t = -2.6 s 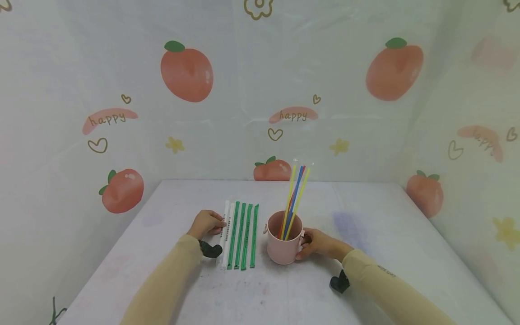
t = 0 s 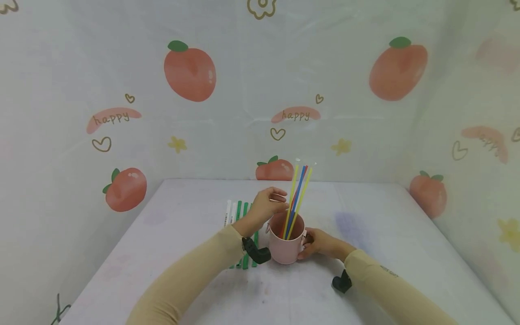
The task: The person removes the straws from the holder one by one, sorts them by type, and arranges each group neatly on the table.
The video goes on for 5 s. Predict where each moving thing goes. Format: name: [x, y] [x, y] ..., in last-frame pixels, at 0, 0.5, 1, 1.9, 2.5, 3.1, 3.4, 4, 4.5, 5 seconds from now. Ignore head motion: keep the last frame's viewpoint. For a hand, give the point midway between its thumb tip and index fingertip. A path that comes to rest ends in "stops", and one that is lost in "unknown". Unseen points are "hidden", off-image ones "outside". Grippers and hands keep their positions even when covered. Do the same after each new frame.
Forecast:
yellow wrapped straw: [291, 200] [291, 201] [292, 200] [285, 196] [272, 180] [245, 184] [233, 195] [222, 214] [219, 228] [220, 233]
left hand: [285, 201] [287, 203] [289, 204] [284, 195] [268, 169] [241, 172] [231, 184] [220, 207] [216, 220] [217, 223]

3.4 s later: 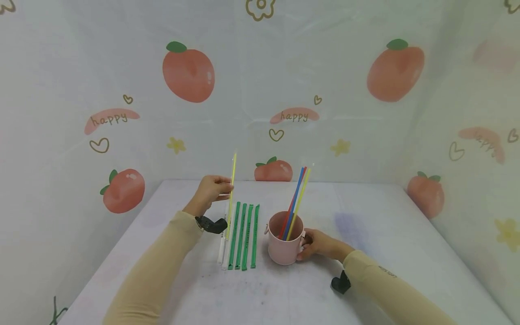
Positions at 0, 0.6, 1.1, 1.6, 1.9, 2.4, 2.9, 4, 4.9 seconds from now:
yellow wrapped straw: [232, 196] [221, 215] [217, 229] [218, 234] stops
left hand: [229, 185] [218, 208] [215, 221] stops

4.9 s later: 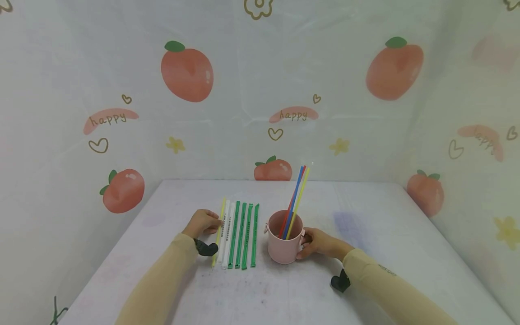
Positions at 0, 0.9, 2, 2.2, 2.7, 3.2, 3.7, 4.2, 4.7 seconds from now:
yellow wrapped straw: [298, 203] [298, 203] [298, 203] [298, 203] [303, 202] [311, 213] [308, 212] [296, 201] [275, 184]
left hand: [217, 223] [228, 192] [293, 207] [295, 210] [298, 215] [302, 228] [300, 226] [293, 211] [273, 180]

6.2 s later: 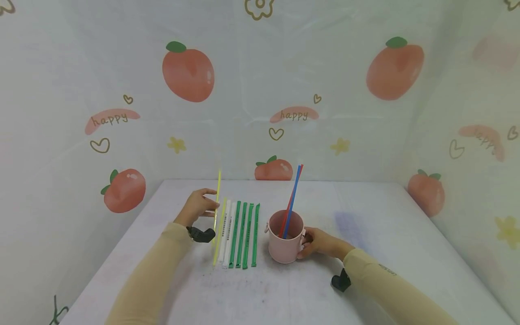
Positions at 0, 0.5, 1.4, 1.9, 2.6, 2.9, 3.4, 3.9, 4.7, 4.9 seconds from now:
yellow wrapped straw: [217, 207] [213, 224] [213, 230] [214, 230] [214, 230] [214, 230] [214, 230] [216, 212] stops
left hand: [214, 199] [211, 216] [211, 222] [212, 222] [211, 222] [211, 223] [212, 222] [211, 222] [218, 206] [232, 197]

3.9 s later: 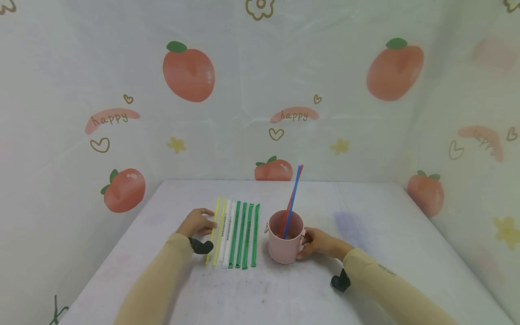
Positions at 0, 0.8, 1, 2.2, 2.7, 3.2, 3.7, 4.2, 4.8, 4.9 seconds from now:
left hand: [211, 222] [218, 206] [232, 197] [284, 199] [289, 203] [289, 204] [286, 203] stops

